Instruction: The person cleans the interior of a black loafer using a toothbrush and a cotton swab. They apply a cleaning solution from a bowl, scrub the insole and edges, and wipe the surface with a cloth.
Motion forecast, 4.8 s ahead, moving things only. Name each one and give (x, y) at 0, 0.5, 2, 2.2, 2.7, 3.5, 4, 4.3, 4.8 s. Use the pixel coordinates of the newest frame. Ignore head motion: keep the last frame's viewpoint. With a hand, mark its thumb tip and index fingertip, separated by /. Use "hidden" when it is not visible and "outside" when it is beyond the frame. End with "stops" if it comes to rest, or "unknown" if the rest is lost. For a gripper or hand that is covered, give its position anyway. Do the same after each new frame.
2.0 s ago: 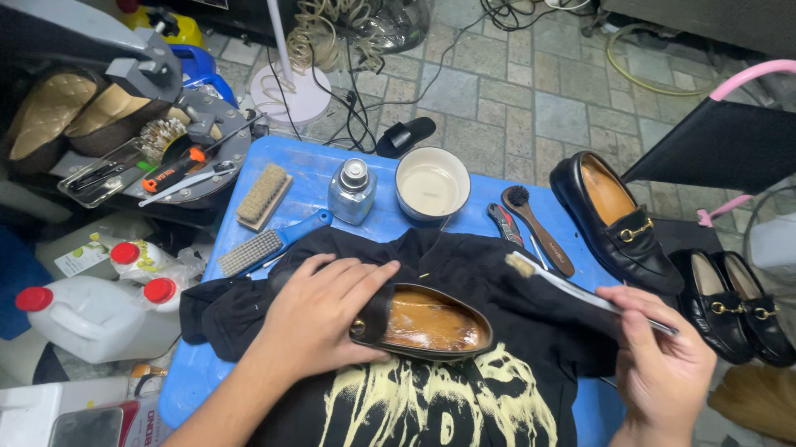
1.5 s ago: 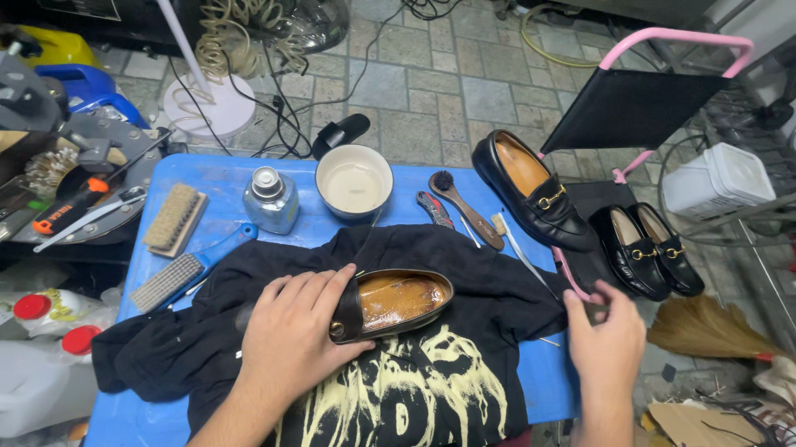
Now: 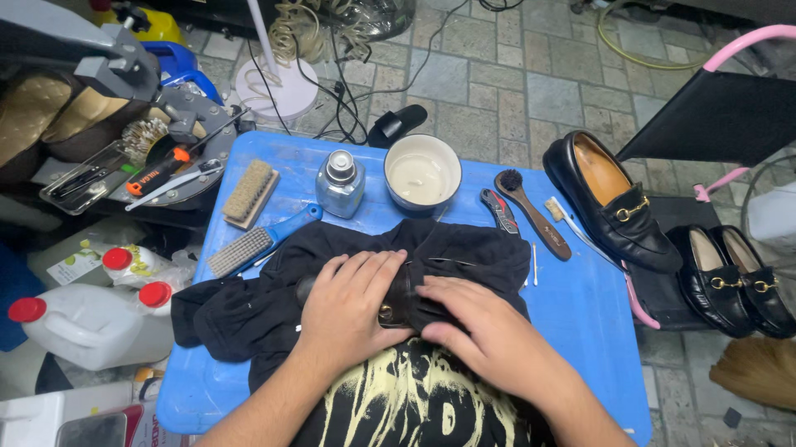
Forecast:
black loafer with gold horsebit: (398, 296) (398, 295) (407, 291) (404, 289) (402, 293) (405, 297) (433, 316) (409, 344) (484, 333)
black printed T-shirt: (379, 354) (379, 359) (371, 346) (370, 348) (369, 351) (380, 348) (432, 366) (449, 370) (414, 368)
left hand: (412, 335)/(399, 250) (405, 335)/(403, 249) (409, 333)/(405, 242) (409, 330)/(405, 242) (403, 329)/(404, 245) (414, 336)/(395, 252) (461, 364)/(396, 270) (466, 273)/(454, 237) (410, 263)/(411, 231)
right hand: (438, 333)/(437, 295) (419, 345)/(394, 306) (428, 339)/(459, 273) (420, 330)/(448, 269) (406, 326)/(411, 277) (508, 315)/(495, 290) (588, 274)/(575, 267) (595, 275)/(572, 258) (617, 269)/(593, 244)

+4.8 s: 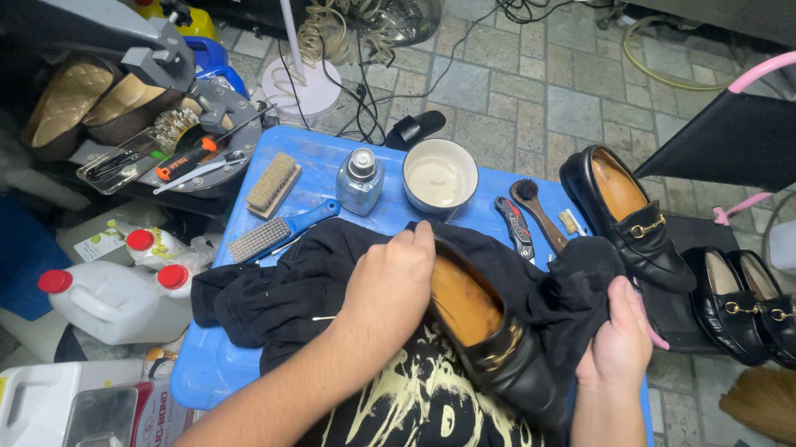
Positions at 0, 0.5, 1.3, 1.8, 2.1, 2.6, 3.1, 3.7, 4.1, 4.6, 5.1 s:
black loafer with gold horsebit: (488, 335) (457, 326) (385, 303) (386, 310) (382, 306) (377, 304) (398, 293) (438, 319) (441, 340) (411, 336) (414, 314)
black printed T-shirt: (417, 360) (389, 350) (369, 348) (371, 349) (370, 353) (367, 348) (368, 347) (393, 351) (369, 341) stops
left hand: (418, 262)/(420, 230) (408, 253)/(417, 239) (403, 255)/(425, 243) (405, 255)/(431, 250) (408, 258)/(427, 250) (404, 259)/(426, 246) (402, 258)/(426, 250) (404, 277)/(403, 249) (379, 249)/(362, 271) (426, 247)/(415, 259) (424, 254)/(430, 242)
right hand: (625, 279)/(602, 253) (529, 288)/(510, 260) (400, 342)/(399, 282) (397, 352)/(404, 279) (397, 347)/(418, 279) (404, 355)/(412, 293) (428, 352)/(427, 329) (631, 308)/(651, 273) (459, 321)/(449, 285) (453, 314)/(452, 259) (468, 291)/(459, 262)

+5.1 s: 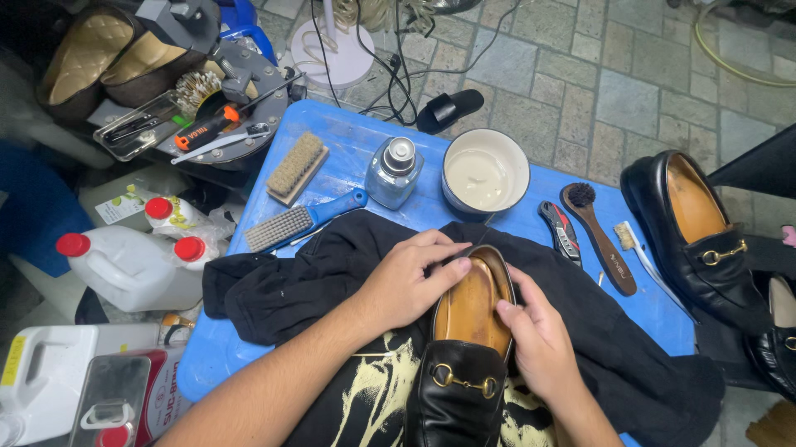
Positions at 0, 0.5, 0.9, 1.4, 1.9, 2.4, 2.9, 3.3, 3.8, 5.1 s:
black loafer with gold horsebit: (463, 354) (443, 358) (463, 380) (463, 380) (463, 360) (463, 353) (462, 355) (465, 357) (457, 364) (455, 367)
cotton swab: hidden hidden (368, 315) (501, 308) (588, 241) (510, 150) (530, 159) (494, 298) (468, 289) (471, 284)
left hand: (463, 264)/(469, 248) (447, 274)/(458, 251) (359, 346)/(358, 343) (495, 335)/(488, 319) (483, 267)/(496, 253) (466, 250)/(485, 245) (466, 245)/(479, 253) (464, 256)/(479, 262) (467, 254)/(488, 261) (472, 258)/(494, 256)
right hand: (506, 304)/(496, 270) (483, 317)/(481, 272) (529, 299)/(527, 282) (501, 330)/(513, 307) (588, 250)/(582, 245) (501, 158)/(509, 144) (522, 168)/(556, 144) (504, 303)/(522, 296) (469, 305)/(487, 318) (472, 300)/(484, 287)

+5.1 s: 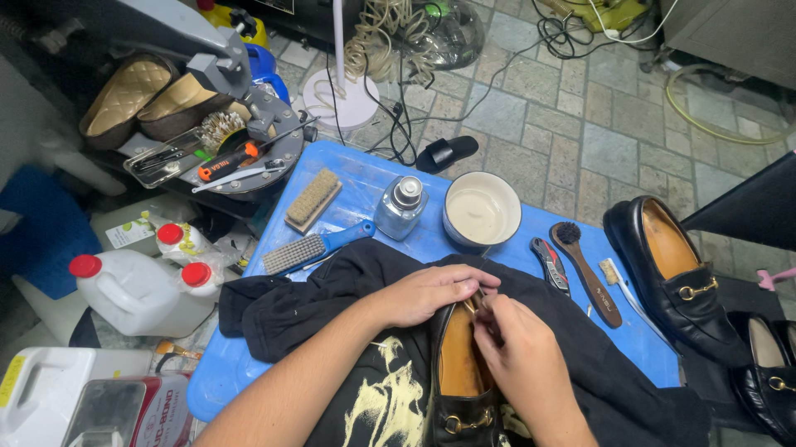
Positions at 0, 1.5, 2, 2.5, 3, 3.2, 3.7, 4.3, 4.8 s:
black loafer with gold horsebit: (460, 379) (462, 383) (463, 383) (462, 384) (470, 373) (483, 364) (475, 365) (459, 368) (453, 354)
cotton swab: (474, 307) (472, 303) (471, 304) (471, 307) (545, 300) (544, 291) (521, 298) (516, 298) (535, 297)
left hand: (475, 284)/(494, 283) (474, 285)/(496, 282) (476, 284)/(497, 283) (475, 284)/(497, 283) (468, 268)/(484, 278) (456, 247)/(481, 251) (455, 252)/(479, 244) (463, 259)/(481, 247) (457, 292)/(464, 276)
right hand: (474, 322)/(486, 310) (473, 325)/(486, 324) (471, 325)/(483, 326) (469, 330)/(481, 329) (551, 308)/(549, 281) (547, 303)/(535, 308) (524, 304)/(516, 321) (488, 339)/(508, 317) (499, 324)/(516, 303)

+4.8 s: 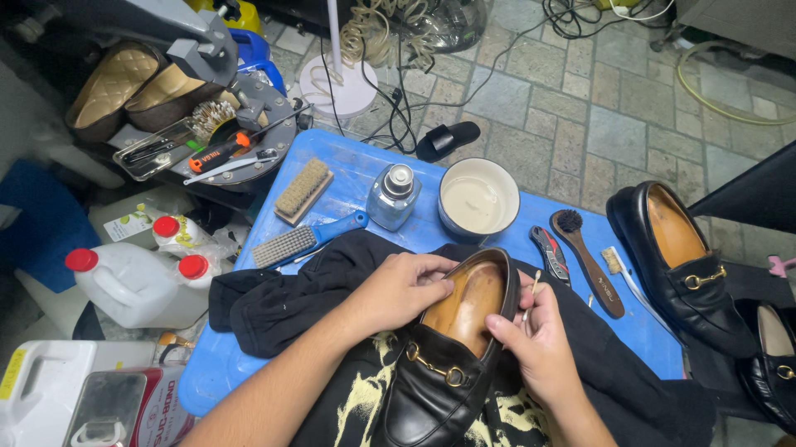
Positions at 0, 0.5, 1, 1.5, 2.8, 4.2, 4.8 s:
black loafer with gold horsebit: (448, 350) (422, 359) (417, 362) (420, 365) (453, 332) (433, 363) (401, 364)
cotton swab: (532, 291) (539, 286) (531, 283) (533, 281) (586, 277) (493, 330) (500, 319)
left hand: (451, 286)/(458, 270) (444, 291)/(452, 281) (444, 309)/(448, 289) (435, 319)/(452, 291) (469, 308)/(474, 275) (386, 294)/(405, 293) (426, 262)/(415, 280)
right hand: (495, 318)/(512, 296) (505, 306)/(527, 302) (495, 309)/(512, 298) (495, 310)/(519, 303) (535, 308)/(561, 288) (499, 376)/(509, 359) (520, 314)/(497, 295)

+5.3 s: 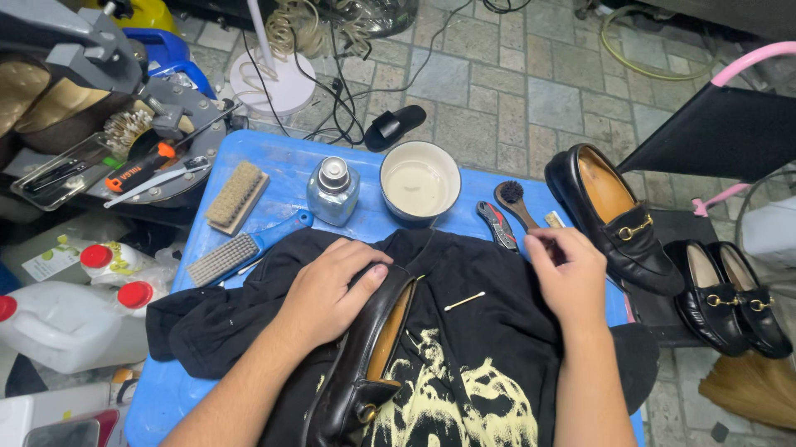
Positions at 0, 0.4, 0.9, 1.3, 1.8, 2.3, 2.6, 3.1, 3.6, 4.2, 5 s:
white toothbrush: (556, 222) (556, 222) (556, 222) (575, 240) (561, 249) (348, 210) (329, 208) (279, 370) (298, 332) (298, 319) (334, 385)
red and black folding utility knife: (498, 226) (496, 238) (496, 236) (466, 237) stops
left hand: (382, 269)/(384, 262) (382, 272)/(393, 260) (379, 267)/(387, 259) (374, 264)/(395, 260) (369, 250)/(397, 254) (378, 253)/(401, 257) (379, 254)/(401, 258) (379, 254)/(402, 257) (379, 254)/(401, 261) (385, 256)/(404, 259) (388, 256)/(404, 260)
right hand: (532, 240)/(536, 232) (501, 264)/(521, 232) (508, 254)/(524, 230) (587, 240)/(589, 230) (585, 248)/(594, 246) (469, 211)/(465, 198) (471, 207)/(467, 193) (453, 363)/(438, 335) (457, 346)/(439, 313) (461, 323)/(446, 292) (427, 374)/(420, 362)

